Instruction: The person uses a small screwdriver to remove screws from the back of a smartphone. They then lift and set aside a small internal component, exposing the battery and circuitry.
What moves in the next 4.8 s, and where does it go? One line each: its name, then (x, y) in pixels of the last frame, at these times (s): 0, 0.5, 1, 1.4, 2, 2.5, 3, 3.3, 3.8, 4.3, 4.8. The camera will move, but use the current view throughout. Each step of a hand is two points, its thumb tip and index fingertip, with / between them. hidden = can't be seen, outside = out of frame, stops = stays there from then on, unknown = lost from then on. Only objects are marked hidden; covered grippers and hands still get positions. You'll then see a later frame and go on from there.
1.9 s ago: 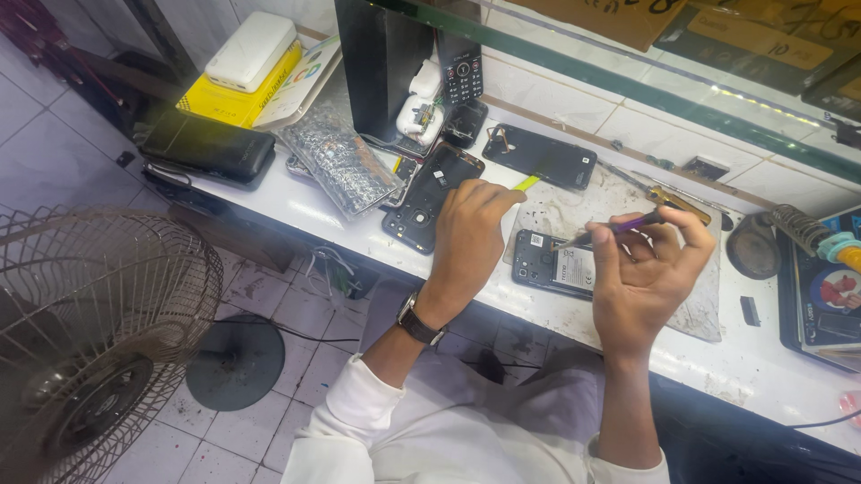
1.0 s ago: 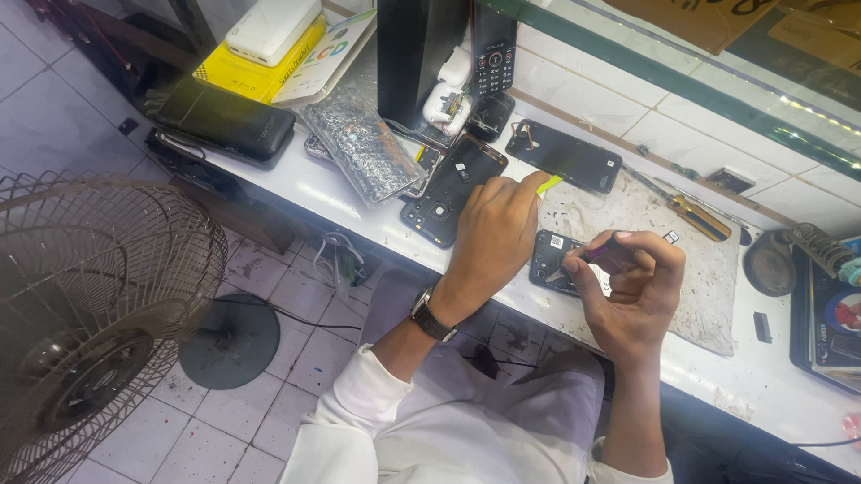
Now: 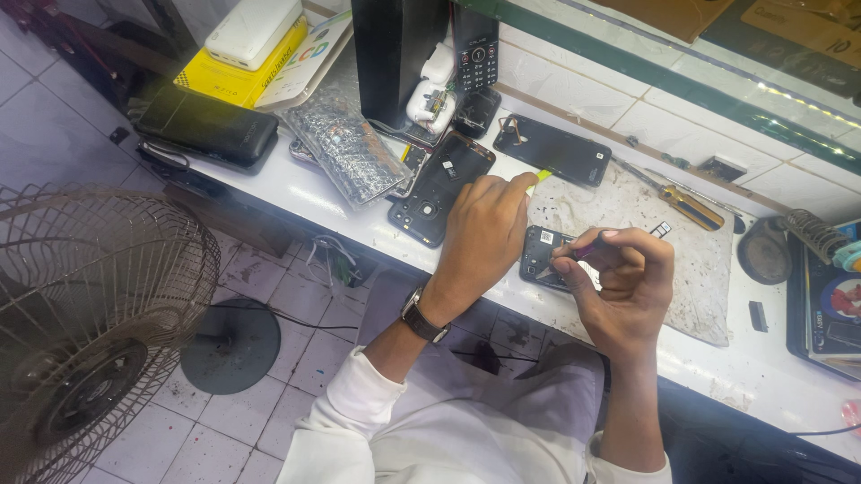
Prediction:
purple precision screwdriver: (579, 253) (572, 252) (571, 250) (572, 248) (582, 248) (603, 247) (614, 261) (606, 263) (599, 261) (601, 259) (597, 267)
left hand: (525, 199)/(534, 177) (524, 198)/(533, 176) (523, 199)/(533, 177) (524, 200)/(534, 177) (526, 200)/(536, 177) (552, 227)/(554, 199) (557, 243)/(562, 211) stops
right hand: (561, 267)/(608, 237) (569, 264)/(598, 236) (571, 260)/(600, 231) (562, 266)/(601, 235) (573, 260)/(621, 227) (592, 254)/(643, 233) (587, 270)/(648, 261) (583, 269)/(642, 257) (576, 273)/(633, 255) (577, 273)/(631, 248) (605, 270)/(639, 250)

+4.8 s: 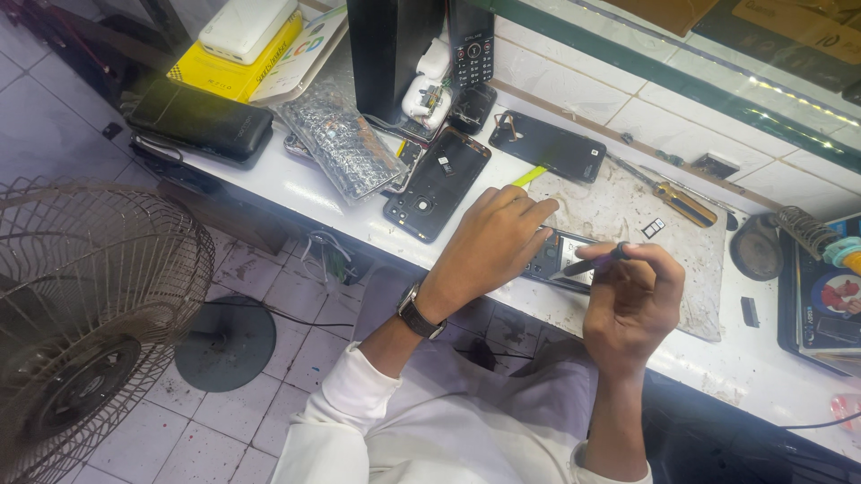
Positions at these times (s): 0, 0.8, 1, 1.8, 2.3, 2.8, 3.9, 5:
purple precision screwdriver: (592, 262) (585, 271) (593, 269) (590, 259) (590, 257) (591, 255) (643, 248) (602, 236)
left hand: (550, 234)/(554, 206) (548, 236)/(554, 207) (549, 236)/(556, 206) (549, 237)/(555, 207) (549, 235)/(554, 208) (547, 237)/(552, 212) (567, 251)/(558, 243) (529, 205)/(534, 192)
right hand: (600, 265)/(634, 245) (572, 287)/(616, 261) (591, 275)/(632, 255) (585, 268)/(627, 240) (582, 271)/(624, 240) (579, 268)/(625, 230) (637, 249)/(706, 252) (582, 238)/(647, 234)

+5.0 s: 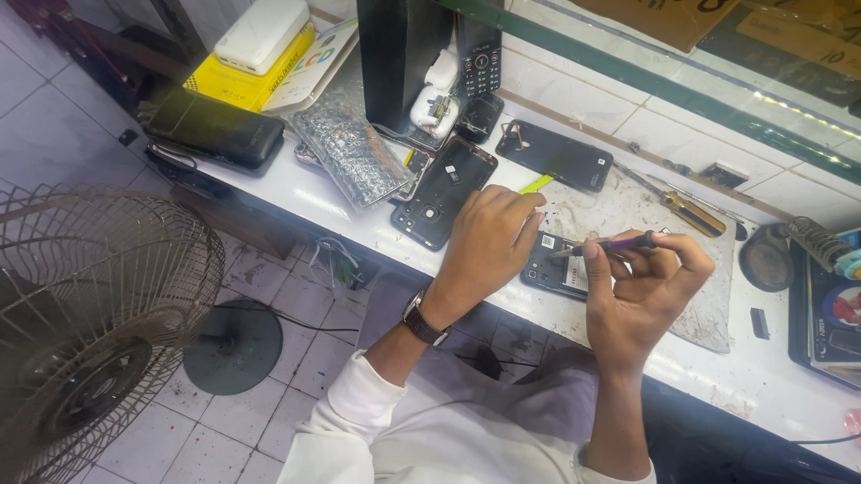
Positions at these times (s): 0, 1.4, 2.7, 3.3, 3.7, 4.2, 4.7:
purple precision screwdriver: (608, 246) (568, 214) (577, 208) (575, 208) stops
opened smartphone with white battery: (574, 272) (558, 261) (567, 265) (579, 270) stops
left hand: (536, 215)/(540, 201) (543, 291)/(528, 220) (544, 293)/(535, 216) (549, 289)/(541, 221) stops
right hand: (588, 247)/(653, 244) (557, 226)/(596, 196) (573, 219)/(614, 187) (564, 223)/(609, 183) (567, 223)/(605, 185) (569, 221)/(603, 186) (565, 221)/(594, 182)

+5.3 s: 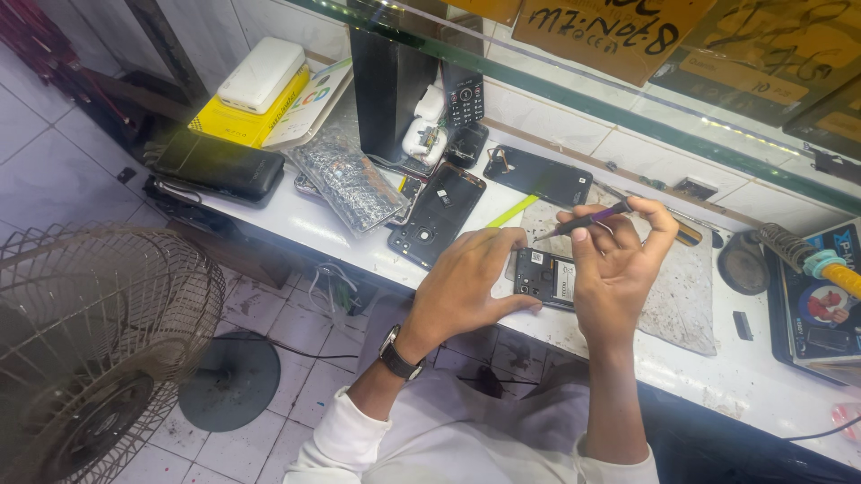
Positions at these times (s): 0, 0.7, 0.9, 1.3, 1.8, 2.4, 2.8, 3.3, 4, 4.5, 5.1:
purple precision screwdriver: (584, 221) (662, 264) (648, 265) (619, 273) (644, 278) (648, 277) (632, 281) (614, 278) (615, 280) (611, 276) (621, 276)
left hand: (539, 306)/(520, 239) (553, 230)/(532, 228) (545, 267)/(538, 235) (549, 310)/(550, 244) (551, 307)/(552, 241) (552, 310)/(556, 246) (550, 309)/(545, 246) (549, 310)/(535, 255) (549, 312)/(536, 252) (548, 313)/(542, 253) (552, 312)/(535, 255)
right hand: (576, 231)/(627, 198) (651, 266)/(723, 252) (631, 268)/(701, 258) (600, 279)/(665, 270) (615, 278)/(686, 284) (626, 272)/(701, 285) (610, 276)/(638, 272) (599, 278)/(625, 271) (601, 281)/(622, 277) (610, 274)/(625, 272) (620, 277)/(640, 275)

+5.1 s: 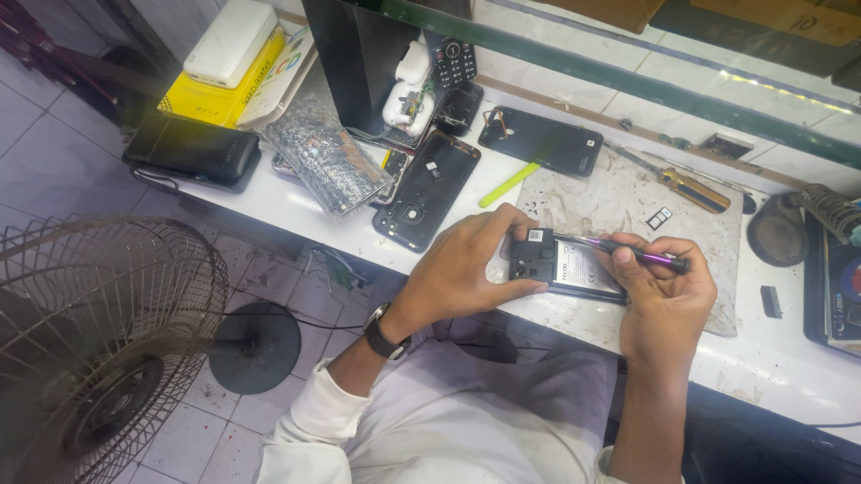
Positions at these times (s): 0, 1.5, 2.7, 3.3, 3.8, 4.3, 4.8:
purple precision screwdriver: (624, 250) (651, 266) (693, 259) (690, 258) (689, 256) (693, 257) (729, 280)
small black motherboard cover: (533, 254) (522, 213) (597, 194) (589, 194) (588, 206) (582, 205) (574, 198)
left hand: (541, 294)/(523, 232) (540, 275)/(522, 214) (612, 148)/(612, 126) (581, 228)/(598, 166) (589, 239)/(585, 195) (590, 239)/(607, 192) (562, 297)/(571, 229)
right hand: (623, 251)/(646, 249) (642, 264)/(669, 260) (702, 252)/(726, 250) (700, 249)/(729, 242) (699, 251)/(728, 243) (709, 251)/(738, 239) (729, 271)/(793, 263)

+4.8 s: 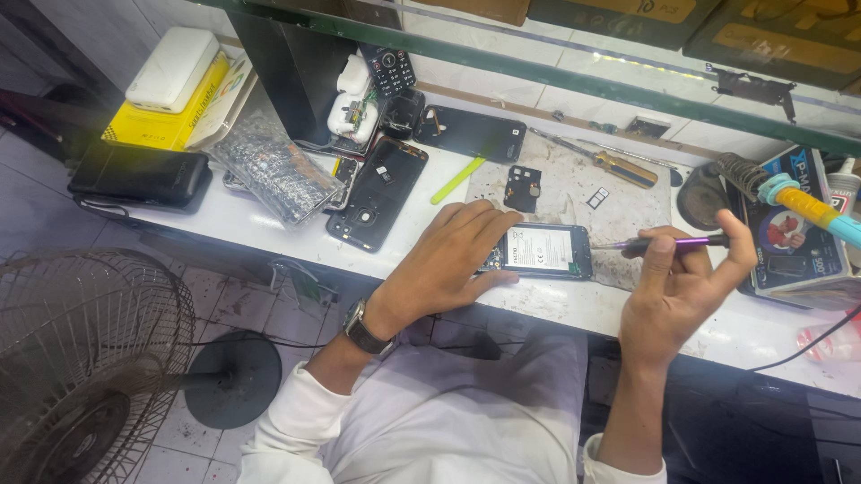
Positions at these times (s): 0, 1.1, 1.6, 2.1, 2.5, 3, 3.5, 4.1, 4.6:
purple precision screwdriver: (666, 245) (636, 263) (624, 267) (622, 267) (630, 263) (603, 279) (615, 280) stops
opened smartphone with white battery: (531, 250) (537, 248) (537, 246) (532, 248) (528, 246) (557, 250) stops
left hand: (516, 277)/(518, 212) (515, 274)/(510, 205) (514, 274)/(509, 204) (512, 275)/(506, 204) (502, 240)/(493, 198) (568, 214)/(582, 194) (676, 230)/(708, 160) (679, 218)/(712, 156) (670, 225)/(707, 167)
right hand: (664, 236)/(719, 222) (618, 265)/(666, 243) (615, 277)/(652, 254) (617, 272)/(660, 250) (627, 269)/(666, 243) (581, 280)/(607, 272) (601, 288)/(628, 276) (604, 289)/(634, 276) (604, 292)/(637, 277)

